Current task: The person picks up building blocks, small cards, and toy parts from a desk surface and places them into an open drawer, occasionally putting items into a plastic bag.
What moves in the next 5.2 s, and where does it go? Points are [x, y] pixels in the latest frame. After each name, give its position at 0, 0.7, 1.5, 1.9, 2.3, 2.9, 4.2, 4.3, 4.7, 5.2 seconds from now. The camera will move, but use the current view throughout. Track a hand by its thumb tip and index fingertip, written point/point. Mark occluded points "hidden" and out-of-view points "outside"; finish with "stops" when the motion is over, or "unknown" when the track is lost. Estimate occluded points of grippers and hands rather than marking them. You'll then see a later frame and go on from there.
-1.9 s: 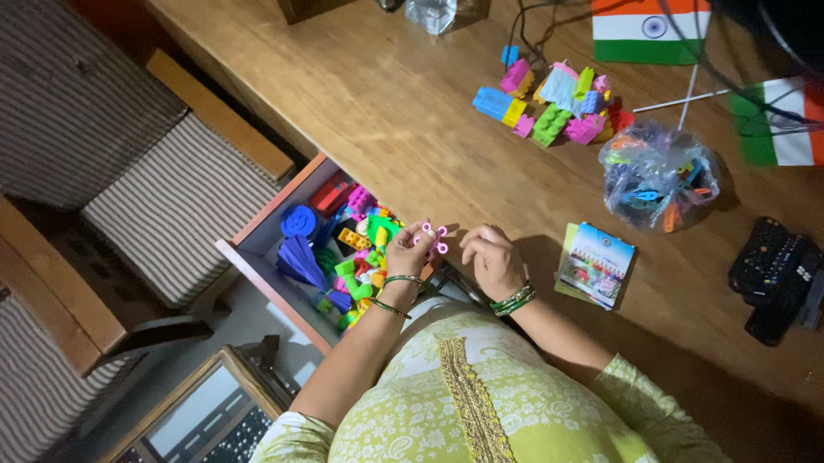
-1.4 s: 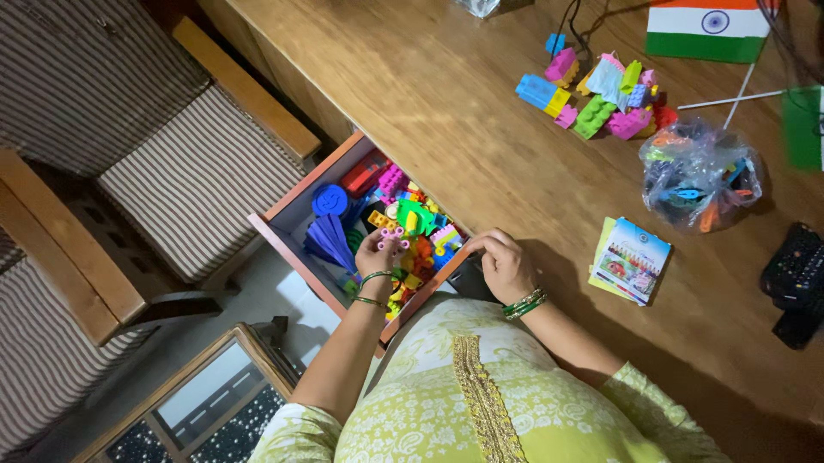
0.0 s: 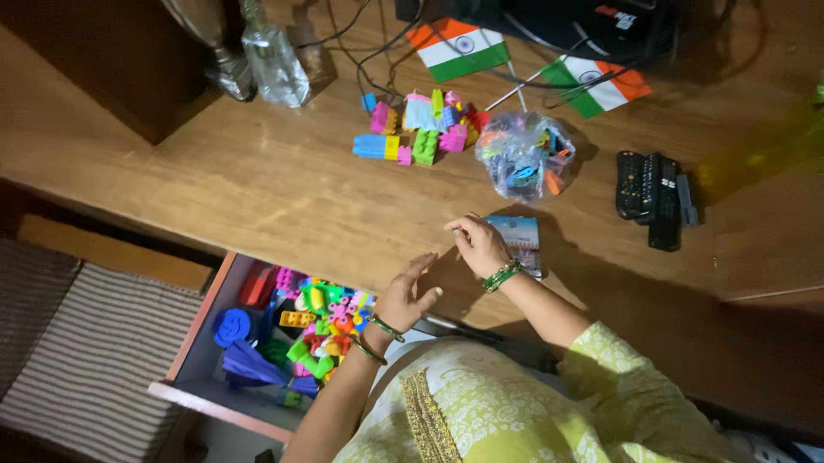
large pink building block: [453, 139] [453, 131] [430, 218] [431, 236] [430, 237] [417, 237] [381, 304] [375, 311] [330, 337] [284, 346]
blue toy block with yellow wheels: [451, 117] [451, 117] [451, 117] [448, 120] [445, 144] [447, 180] [374, 275] [367, 282] [316, 315] [270, 323]
yellow building block: hidden hidden hidden hidden hidden [463, 183] [412, 256] [400, 262] [349, 292] [295, 309]
left hand: [438, 292]/[433, 256] [460, 267]/[453, 236] [417, 227]/[418, 223] [425, 237]/[425, 231] [424, 238]/[425, 231] [406, 231]/[417, 226] [364, 278]/[380, 267] [358, 285]/[374, 275] [309, 317]/[319, 306] [268, 326]/[267, 319]
right hand: [460, 233]/[451, 227] [459, 143]/[457, 114] [445, 219]/[437, 195] [453, 137]/[457, 99] [448, 157]/[452, 128] [451, 193]/[448, 160] [407, 276]/[409, 232] [397, 282]/[399, 236] [347, 309]/[338, 277] [302, 318]/[285, 299]

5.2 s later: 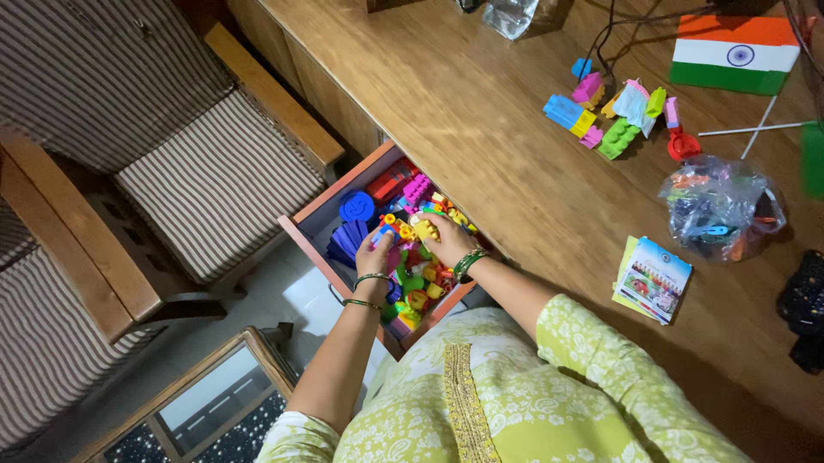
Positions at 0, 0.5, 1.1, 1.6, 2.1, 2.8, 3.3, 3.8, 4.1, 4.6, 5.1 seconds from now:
yellow building block: [426, 230] [413, 230] [410, 237] stops
small light pink block: [671, 112] [671, 112] [671, 112] [671, 112] [671, 112] [663, 111] [652, 120] [633, 153] [588, 200] [561, 223] [553, 218]
left hand: [390, 232]/[387, 225] [398, 237]/[388, 229] [383, 236]/[378, 219] [480, 236]/[479, 215] [538, 250]/[539, 221] [545, 258]/[548, 223] [547, 256]/[549, 222] [552, 243]/[549, 212] [577, 225]/[569, 206] [543, 210]/[557, 221] [549, 202]/[560, 203]
right hand: [428, 241]/[421, 217] [419, 241]/[413, 214] [439, 246]/[433, 228] [562, 210]/[554, 196] [633, 164]/[640, 143] [657, 132]/[675, 103] [647, 136]/[668, 107] [631, 156]/[641, 146] [587, 212]/[597, 194] [576, 233]/[579, 211] [651, 131]/[655, 121]

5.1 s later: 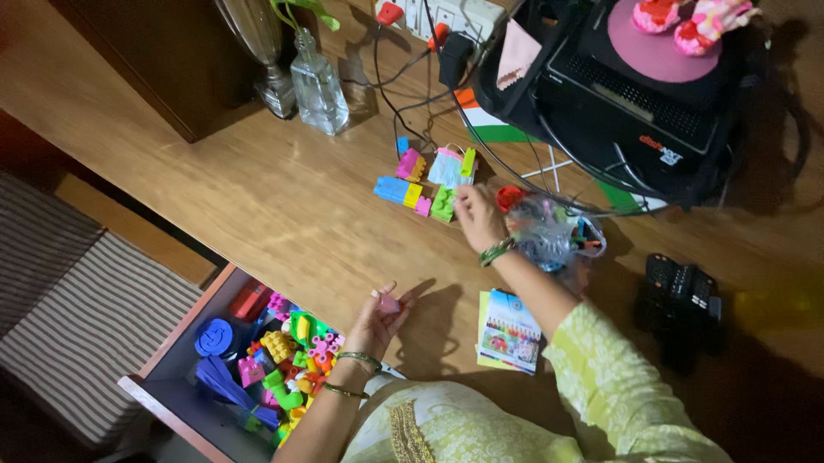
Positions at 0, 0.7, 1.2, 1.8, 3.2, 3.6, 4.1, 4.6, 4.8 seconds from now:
small light pink block: [388, 304] [389, 297] [391, 302] [386, 313] [381, 320] [380, 317] [374, 294] [331, 314] [320, 323]
narrow lime-yellow block: [467, 162] [469, 169] [458, 190] [450, 181] [443, 180] [442, 179] [427, 177] [393, 295] [379, 314]
light blue paper pouch with pink edge: [448, 168] [448, 168] [436, 189] [432, 188] [428, 183] [428, 182] [392, 185] [357, 301] [344, 309]
left hand: [374, 292]/[394, 286] [373, 285]/[396, 281] [378, 290]/[399, 285] [370, 300]/[393, 296] [364, 309]/[387, 302] [364, 306]/[386, 300] [359, 285]/[380, 273] [350, 298]/[360, 290] [342, 315]/[348, 302]
right hand: [457, 200]/[458, 191] [463, 188]/[464, 177] [441, 219]/[452, 198] [434, 211]/[446, 191] [433, 203]/[440, 193] [450, 189]/[442, 186] [434, 201]/[431, 196] [398, 310]/[390, 305] [388, 328]/[376, 324]

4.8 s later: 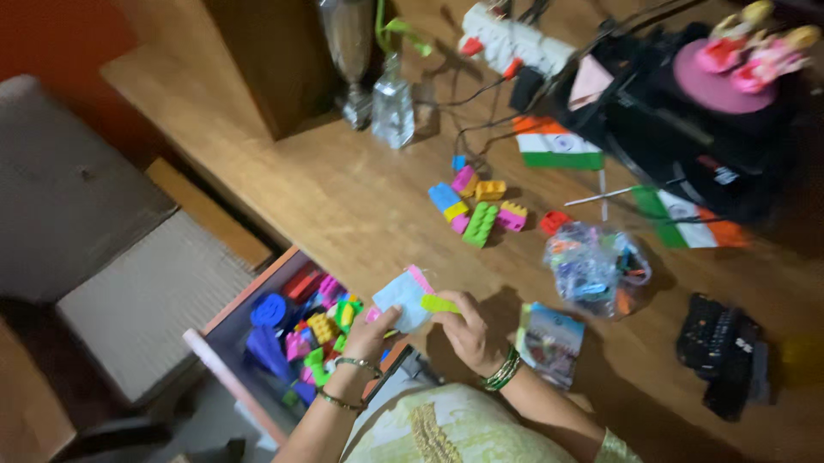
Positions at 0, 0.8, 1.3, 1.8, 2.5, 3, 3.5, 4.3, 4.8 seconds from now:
small light pink block: [373, 314] [277, 364] [328, 325] [356, 314] [340, 327] [341, 352] [323, 346] [368, 332] [368, 332]
narrow lime-yellow block: [440, 305] [361, 331] [370, 347] [393, 363] [377, 347] [360, 339] [336, 353] [370, 338] [370, 338]
light blue paper pouch with pink edge: [403, 300] [314, 353] [357, 320] [372, 316] [352, 317] stops
left hand: [396, 308]/[400, 298] [310, 353]/[310, 362] [355, 319]/[351, 326] [376, 319]/[359, 316] [358, 330]/[352, 324] [354, 362]/[361, 346] [333, 351]/[344, 342] [326, 387]/[319, 380] [315, 395]/[313, 382]
right hand: [445, 321]/[437, 314] [374, 349]/[371, 342] [379, 368]/[378, 359] [400, 386]/[400, 376] [390, 356]/[385, 331] [373, 342]/[372, 324] [346, 356]/[350, 344] [351, 356]/[352, 344] [349, 361]/[351, 353]

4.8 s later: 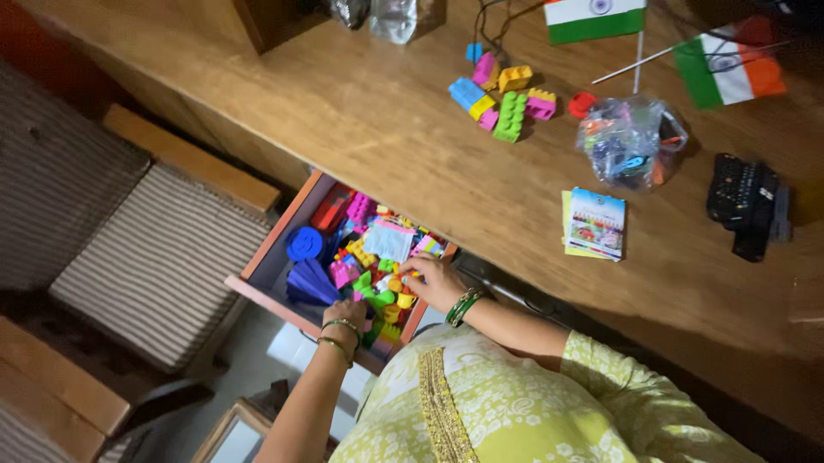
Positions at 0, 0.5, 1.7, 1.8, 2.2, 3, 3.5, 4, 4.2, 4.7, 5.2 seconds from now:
large green building block: [510, 116] [510, 116] [540, 122] [547, 127] [534, 158] [458, 194] [370, 230] [354, 220] [352, 220] [350, 227] [350, 227]
left hand: [366, 323]/[360, 312] [367, 311]/[361, 304] [520, 171]/[501, 143] [517, 168]/[501, 146] [522, 174]/[506, 160] [441, 225]/[430, 213] [378, 277]/[374, 262] [375, 299]/[374, 286] [377, 300]/[376, 288] [382, 298]/[381, 284] [419, 261]/[418, 251]
right hand: [405, 279]/[404, 272] [454, 213]/[453, 209] [526, 151]/[536, 113] [534, 159]/[553, 112] [530, 184]/[560, 136] [469, 215]/[470, 180] [383, 244]/[381, 213] [363, 237]/[369, 211] [358, 237]/[366, 211] [367, 235]/[365, 220] [468, 141]/[463, 128]

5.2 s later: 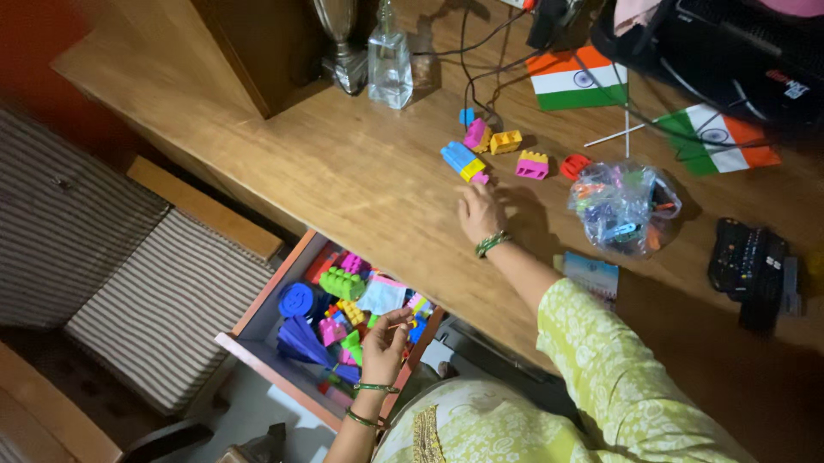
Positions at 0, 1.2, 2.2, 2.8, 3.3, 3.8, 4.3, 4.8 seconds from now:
blue and yellow block stack: [463, 161] [459, 202] [447, 271] [451, 274] [456, 272] [462, 265] [463, 266] [455, 275]
pink and yellow block stack: [532, 165] [532, 165] [532, 165] [532, 165] [532, 165] [533, 163] [500, 215] [475, 251]
left hand: [406, 325]/[407, 314] [439, 263]/[422, 246] [443, 275]/[438, 273] [453, 286]/[437, 269] [459, 284]/[447, 262] [463, 277]/[458, 258] [464, 280]/[459, 260] [462, 285]/[453, 267]
right hand: [462, 204]/[458, 191] [465, 221]/[473, 192] [464, 287]/[461, 249] [461, 283]/[452, 250] [543, 163]/[544, 142] [529, 173]/[536, 156] [499, 222]/[496, 200] [480, 261]/[465, 240]

